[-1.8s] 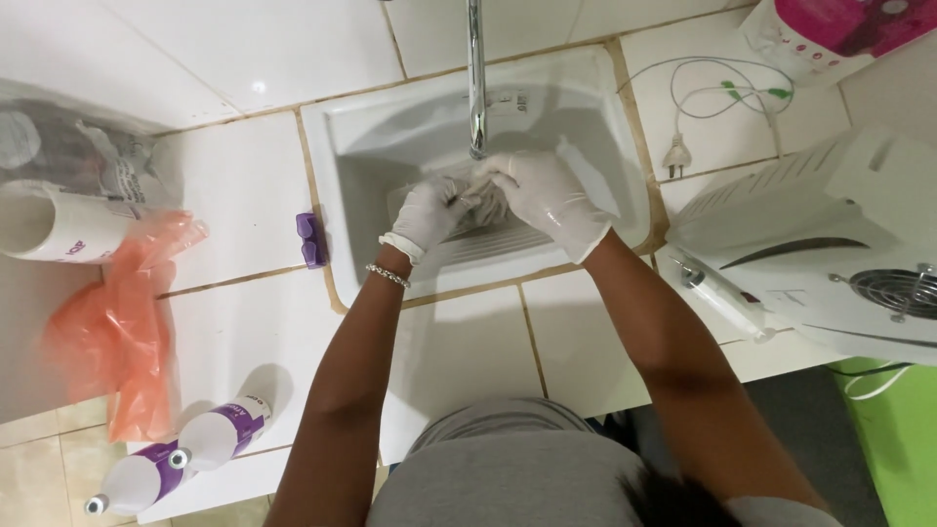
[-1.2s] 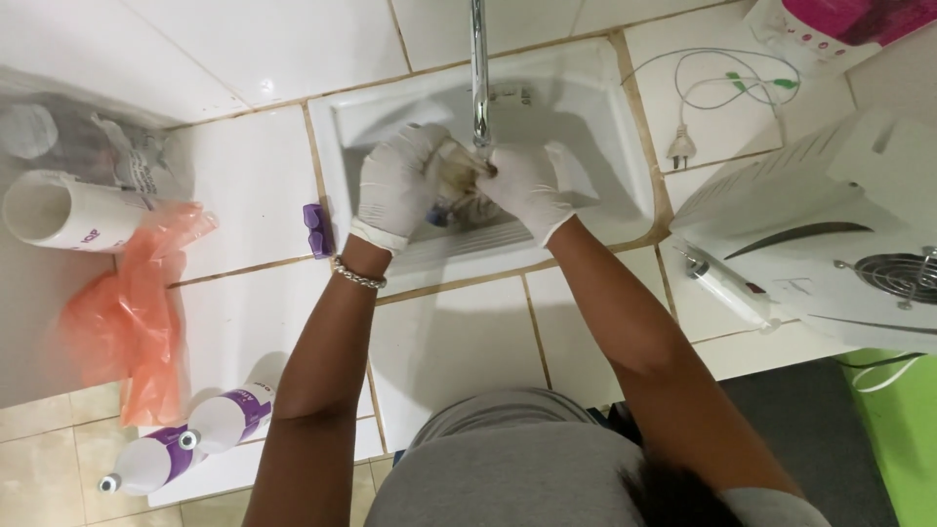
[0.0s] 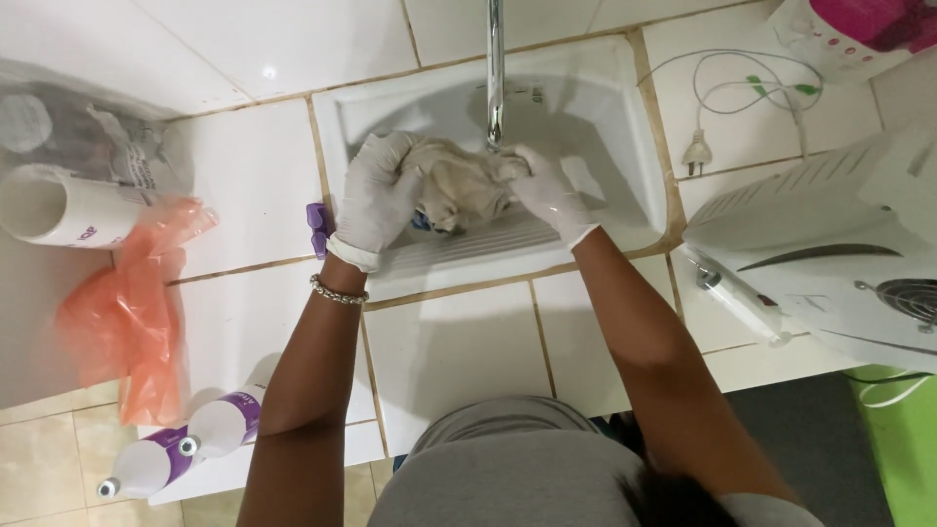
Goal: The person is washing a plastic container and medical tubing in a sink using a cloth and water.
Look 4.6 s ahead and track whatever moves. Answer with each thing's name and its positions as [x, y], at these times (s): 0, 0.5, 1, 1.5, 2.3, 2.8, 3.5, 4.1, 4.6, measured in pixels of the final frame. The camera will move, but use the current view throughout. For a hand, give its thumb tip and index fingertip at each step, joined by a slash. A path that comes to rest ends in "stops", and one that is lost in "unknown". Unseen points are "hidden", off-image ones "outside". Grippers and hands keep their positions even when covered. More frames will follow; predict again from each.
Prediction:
off-white cloth with blue patch: [454, 183] [474, 206] [462, 208] [540, 177] [550, 162] [547, 181] [461, 203] [462, 205] [488, 178]
left hand: [421, 168]/[429, 153] [462, 219]/[459, 197] [476, 181]/[474, 184] [542, 183]/[536, 183] [535, 123]/[539, 146] [527, 181]/[531, 161] [448, 217]/[460, 201] [438, 215]/[439, 204] [491, 205]/[489, 176]
right hand: [513, 184]/[511, 153] [509, 205]/[509, 203] [496, 190]/[491, 188] [556, 156]/[543, 166] [534, 133]/[547, 139] [532, 153]/[543, 155] [486, 191]/[494, 178] [487, 195]/[487, 196] [494, 163]/[493, 162]

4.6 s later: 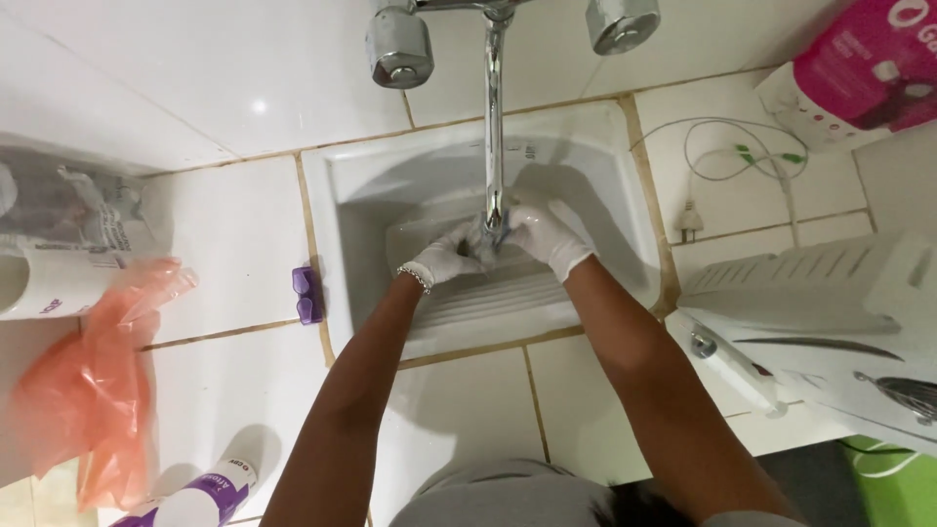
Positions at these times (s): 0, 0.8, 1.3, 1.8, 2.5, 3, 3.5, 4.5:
off-white cloth with blue patch: [488, 239] [478, 202] [472, 247] [452, 254] [475, 250] [454, 233] [469, 243] [438, 225]
left hand: [490, 266]/[488, 233] [483, 196]/[477, 187] [455, 223]/[457, 212] [452, 267]/[454, 258] [484, 264]/[482, 255] [425, 195]/[418, 200] [449, 232]/[440, 231] [415, 182]/[422, 184]
right hand: [494, 225]/[493, 224] [481, 160]/[482, 169] [485, 194]/[490, 203] [465, 249]/[468, 237] [478, 268]/[486, 248] [488, 228]/[505, 228] [497, 235]/[492, 221] [461, 271]/[485, 264]

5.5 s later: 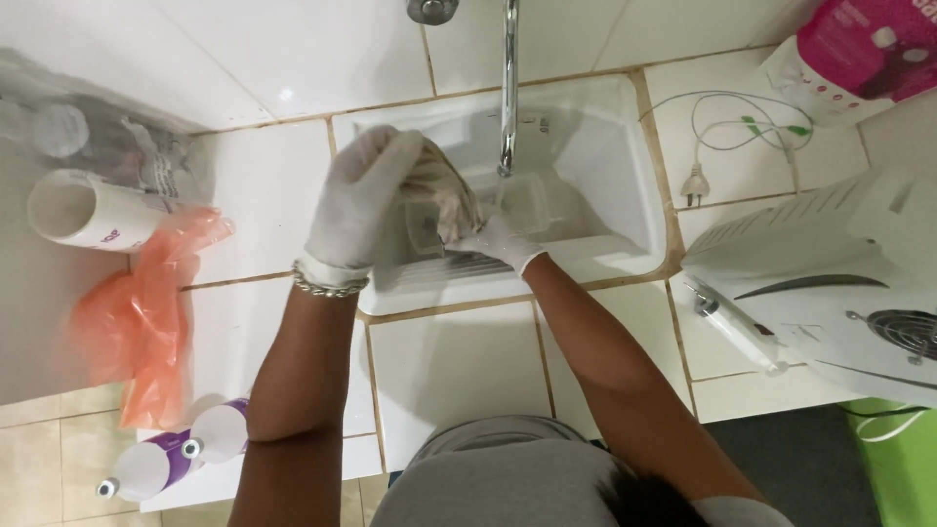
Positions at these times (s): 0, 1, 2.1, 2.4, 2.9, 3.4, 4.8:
off-white cloth with blue patch: [442, 190] [473, 243] [439, 217] [439, 215] [535, 198] [528, 207] [548, 207]
left hand: [443, 147]/[449, 160] [485, 186]/[489, 212] [436, 207]/[442, 208] [436, 203]/[445, 208] [520, 199]/[544, 193] [559, 229]/[542, 210] [592, 226]/[582, 231]
right hand: [444, 247]/[462, 232] [482, 254]/[490, 226] outside/[440, 18] outside/[425, 11] [572, 150]/[551, 147] [513, 175]/[523, 173] [529, 156]/[530, 167]

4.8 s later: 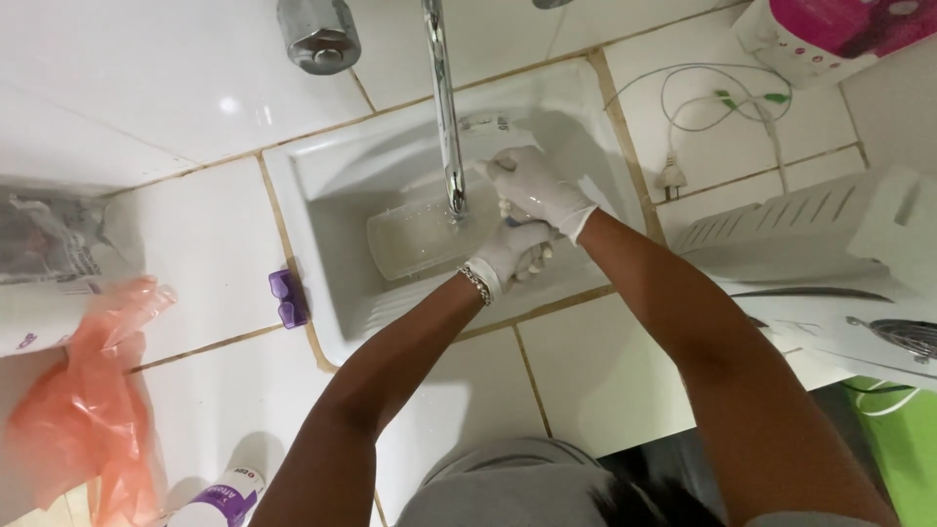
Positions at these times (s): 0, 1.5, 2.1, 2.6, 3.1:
off-white cloth with blue patch: [512, 214] [533, 253] [494, 205] [511, 346] [498, 349]
left hand: [562, 231]/[552, 236] [566, 278]/[554, 284] [524, 261]/[498, 238] [495, 391]/[487, 322] [461, 350]/[439, 320]
right hand: [483, 163]/[487, 172] [499, 217]/[519, 220] [475, 197]/[491, 208] [503, 207]/[527, 193] [474, 197]/[490, 202]

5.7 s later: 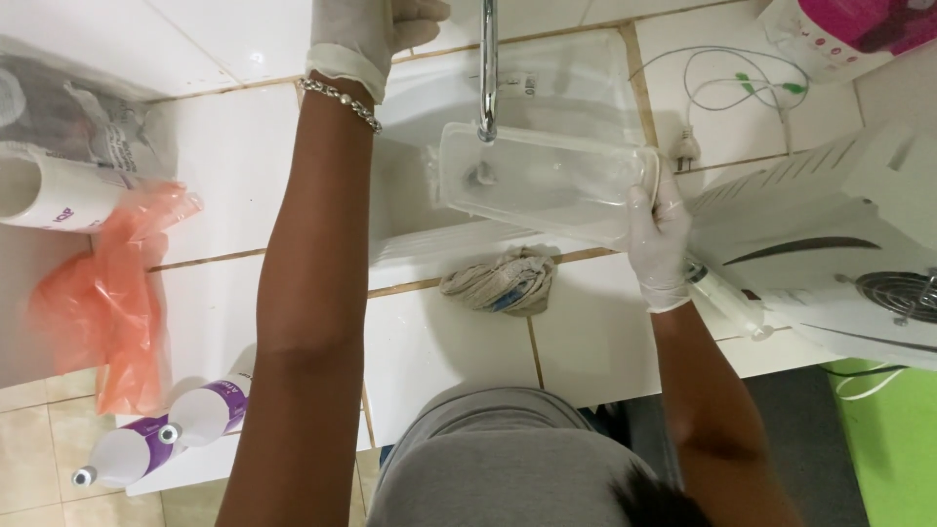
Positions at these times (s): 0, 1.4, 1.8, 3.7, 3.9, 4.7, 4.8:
clear rectangular plastic container: [545, 183] [435, 186] [549, 156] [504, 174] [511, 166] [467, 177] [494, 161]
left hand: outside [341, 154]/[331, 167] [427, 182]/[441, 193] unknown
right hand: [638, 185]/[636, 153] [527, 170]/[531, 194] [637, 128]/[627, 112] [592, 160]/[585, 167] [603, 160]/[597, 168] [572, 154]/[564, 161] [601, 144]/[593, 140]

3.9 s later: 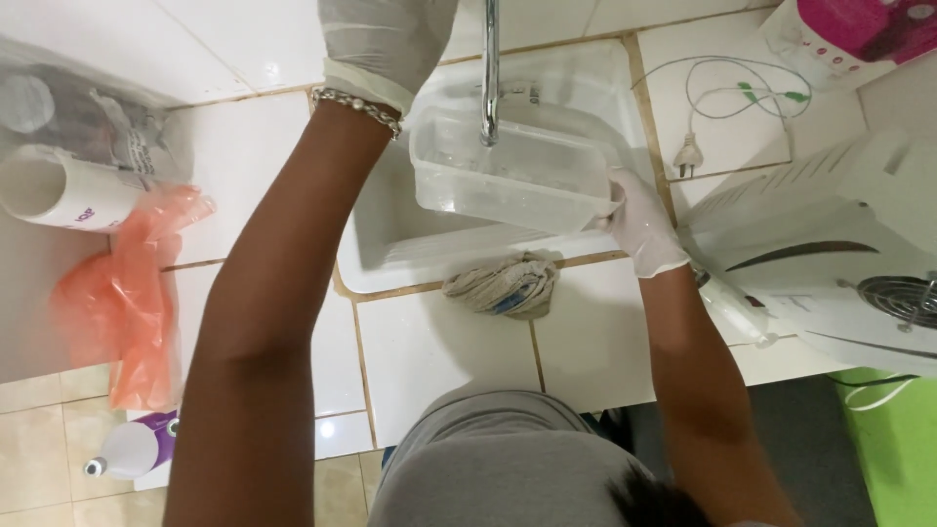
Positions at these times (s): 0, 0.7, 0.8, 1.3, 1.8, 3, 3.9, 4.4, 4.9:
off-white cloth with blue patch: [505, 285] [505, 285] [505, 285] [505, 285] [508, 284] [339, 352] [360, 364] [352, 375] [311, 392]
clear rectangular plastic container: [512, 171] [468, 182] [495, 166] [586, 149] [598, 154] [595, 169] [597, 188] [675, 181] [587, 242]
right hand: [603, 165]/[598, 174] [572, 160]/[564, 166] [600, 149]/[593, 146] [611, 147]/[644, 100] [580, 229]/[597, 243] [688, 172]/[728, 163] [570, 258]/[565, 251] [651, 240]/[697, 206] [701, 281]/[708, 275]

